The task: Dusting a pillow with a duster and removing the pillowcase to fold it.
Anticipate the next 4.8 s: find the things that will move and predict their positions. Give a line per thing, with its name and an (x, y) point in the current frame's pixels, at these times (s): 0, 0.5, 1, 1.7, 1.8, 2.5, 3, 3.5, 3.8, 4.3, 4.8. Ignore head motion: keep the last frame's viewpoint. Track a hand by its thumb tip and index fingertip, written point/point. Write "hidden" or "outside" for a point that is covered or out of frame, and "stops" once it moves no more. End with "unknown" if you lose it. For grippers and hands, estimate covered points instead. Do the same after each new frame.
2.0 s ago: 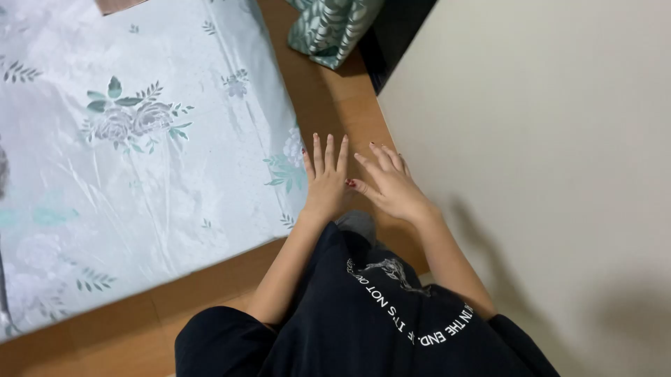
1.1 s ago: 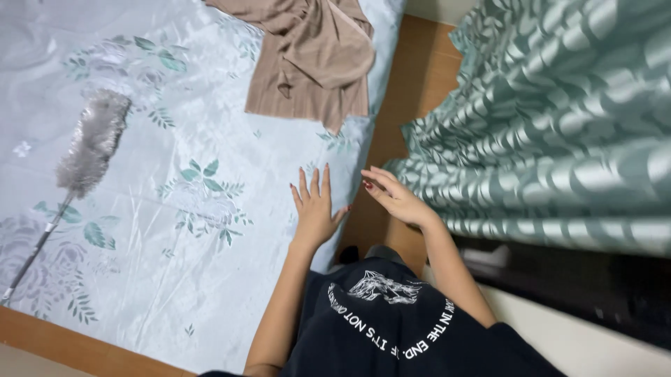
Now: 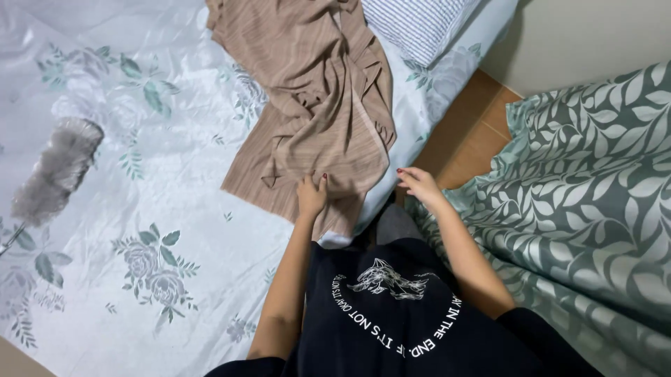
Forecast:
gray fluffy duster: (56, 174) (56, 174) (56, 174) (56, 174) (56, 174) (56, 174) (56, 174) (56, 174) (56, 174) (56, 174) (111, 194)
blue and white striped pillow: (419, 23) (419, 23) outside (371, 57) (362, 94) (315, 118) (304, 113) (313, 112) (307, 110) stops
brown blanket: (312, 110) (304, 97) (303, 71) (190, 131) (200, 125) (196, 73) stops
left hand: (325, 177)/(313, 171) (325, 174)/(333, 177) (339, 148)/(347, 153) outside (158, 338)/(156, 328) (289, 237)/(301, 221) (314, 240)/(309, 246) (291, 248)/(292, 248) (196, 230)/(198, 228) (97, 167)/(60, 161) (161, 176)/(135, 166)
right hand: (401, 174)/(397, 172) (448, 59)/(457, 62) (437, 28)/(438, 33) (342, 138)/(338, 143) (325, 177)/(324, 186) (232, 265)/(211, 251) (287, 224)/(280, 219) (221, 205)/(207, 190) (225, 202)/(212, 185) (248, 199)/(238, 183) (248, 200)/(237, 185)

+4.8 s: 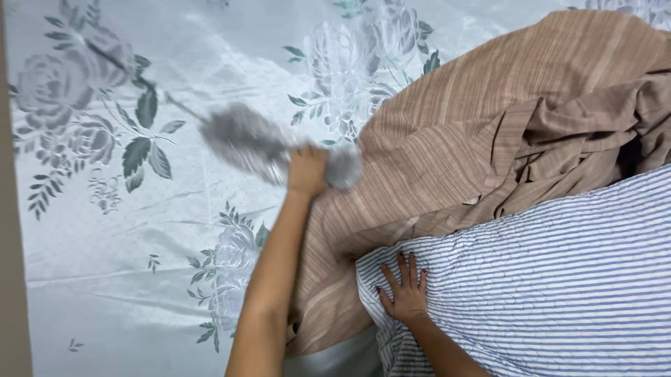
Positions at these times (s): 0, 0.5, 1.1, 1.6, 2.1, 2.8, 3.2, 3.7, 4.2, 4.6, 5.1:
gray fluffy duster: (264, 149) outside (422, 351) outside (631, 370) outside outside outside outside outside outside
left hand: (334, 191)/(321, 156) (378, 352)/(367, 327) (426, 341)/(426, 332) outside outside outside outside outside outside stops
right hand: (379, 290)/(384, 265) (376, 292)/(381, 262) (447, 352)/(437, 332) outside outside outside outside outside outside outside outside

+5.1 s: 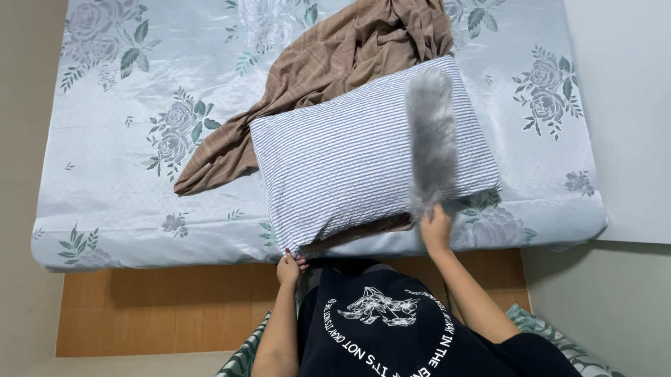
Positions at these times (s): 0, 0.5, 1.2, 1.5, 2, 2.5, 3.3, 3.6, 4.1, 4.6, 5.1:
gray fluffy duster: (432, 145) (399, 128) (322, 113) (281, 264) (355, 215) (424, 181) (388, 195) (537, 146) (451, 117) (311, 193) (503, 110)
left hand: (287, 249)/(299, 254) (290, 249)/(302, 256) (292, 256)/(302, 262) (288, 255)/(298, 264) (291, 250)/(300, 261) (316, 241)/(286, 232) (377, 221)/(354, 194) (371, 225)/(351, 190) (360, 222)/(351, 192) (359, 224)/(355, 203) (355, 231)/(352, 196)
right hand: (426, 207)/(425, 203) (411, 186)/(414, 179) (341, 177)/(340, 160) (326, 254)/(315, 246) (402, 253)/(396, 240) (447, 236)/(446, 221) (446, 221)/(444, 215) (520, 180)/(520, 192) (477, 160)/(480, 161) (348, 201)/(355, 203) (487, 138)/(485, 134)

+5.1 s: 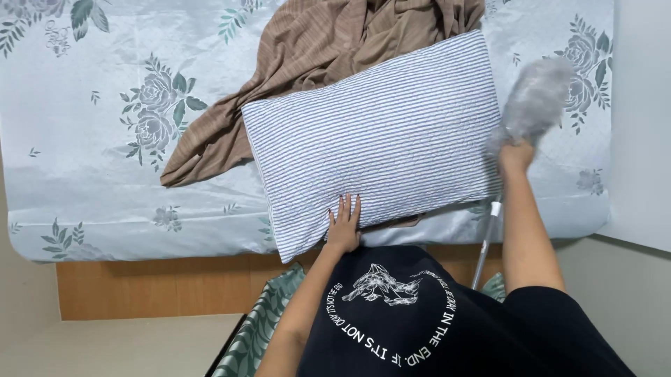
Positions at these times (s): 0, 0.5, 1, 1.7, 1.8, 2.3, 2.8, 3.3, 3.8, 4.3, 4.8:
gray fluffy duster: (533, 107) (411, 99) (296, 193) (306, 139) (302, 219) (334, 224) (365, 214) (402, 176) (558, 153) (415, 157) (384, 159)
left hand: (360, 233)/(358, 197) (360, 231)/(357, 196) (356, 233)/(355, 208) (342, 262)/(337, 231) (343, 266)/(339, 238) (344, 272)/(335, 267) (372, 289)/(363, 286) (381, 255)/(357, 244) (367, 226)/(338, 207) (388, 202)/(342, 161) (385, 196)/(337, 159)
right hand: (509, 137)/(507, 132) (442, 135)/(439, 140) (343, 188)/(332, 178) (347, 184)/(333, 167) (358, 219)/(338, 214) (395, 231)/(375, 218) (431, 239)/(411, 226) (450, 218)/(436, 206) (548, 191)/(549, 188) (471, 207)/(462, 185) (454, 202)/(439, 178)

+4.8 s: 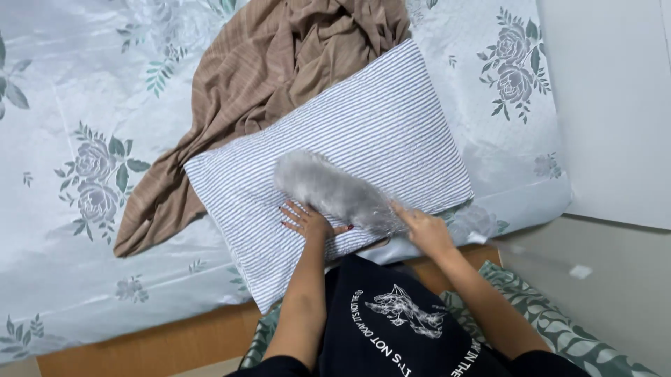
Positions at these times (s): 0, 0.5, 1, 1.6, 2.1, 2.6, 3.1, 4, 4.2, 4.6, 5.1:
gray fluffy duster: (340, 194) (342, 147) (529, 141) (497, 187) (600, 139) (628, 103) (364, 190) (320, 219) (438, 150) (302, 206) (355, 154)
blue and white striped pillow: (330, 170) (330, 170) (330, 170) (335, 175) (396, 233) (359, 188) (346, 149) (347, 157) (345, 163) (351, 165) (351, 165)
left hand: (350, 228)/(294, 199) (352, 224)/(294, 198) (361, 233)/(303, 209) (301, 248)/(295, 233) (373, 284)/(377, 269) (264, 188)/(253, 173) (264, 233)/(253, 225) (274, 247)/(272, 245) (267, 255)/(265, 251) (290, 229)/(281, 223) (306, 208)/(292, 215)
right hand: (416, 225)/(398, 204) (408, 195)/(391, 176) (522, 181)/(518, 183) (504, 221)/(503, 224) (579, 201)/(584, 190) (558, 200)/(565, 191) (403, 237)/(404, 226) (383, 253)/(382, 239) (455, 201)/(456, 200) (376, 227)/(378, 224) (401, 207)/(402, 202)

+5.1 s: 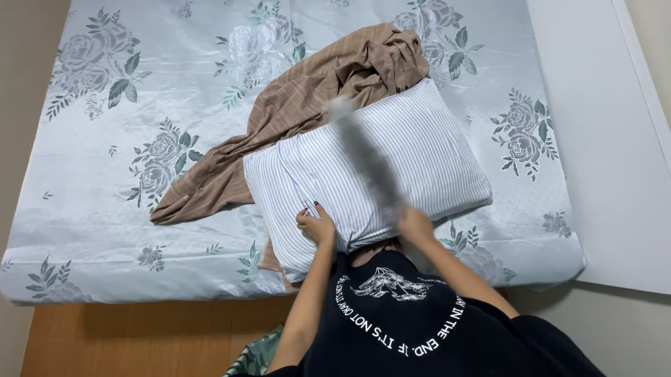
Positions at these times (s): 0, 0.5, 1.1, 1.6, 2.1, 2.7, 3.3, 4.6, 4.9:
gray fluffy duster: (369, 162) (375, 155) (336, 171) (443, 118) (467, 120) (355, 142) (292, 211) (428, 172) (374, 203)
left hand: (318, 204)/(305, 210) (320, 212)/(327, 218) (321, 212)/(328, 227) (321, 211)/(328, 225) (321, 214)/(327, 228) (331, 255)/(332, 266) (344, 273)/(339, 259) (339, 271)/(334, 261) (340, 249)/(328, 243)
right hand: (403, 215)/(405, 213) (409, 200)/(414, 204) (398, 186)/(399, 182) (451, 169)/(458, 150) (455, 153)/(462, 142) (382, 195)/(377, 172) (338, 223)/(325, 208) (439, 224)/(444, 212) (422, 256)/(413, 237)

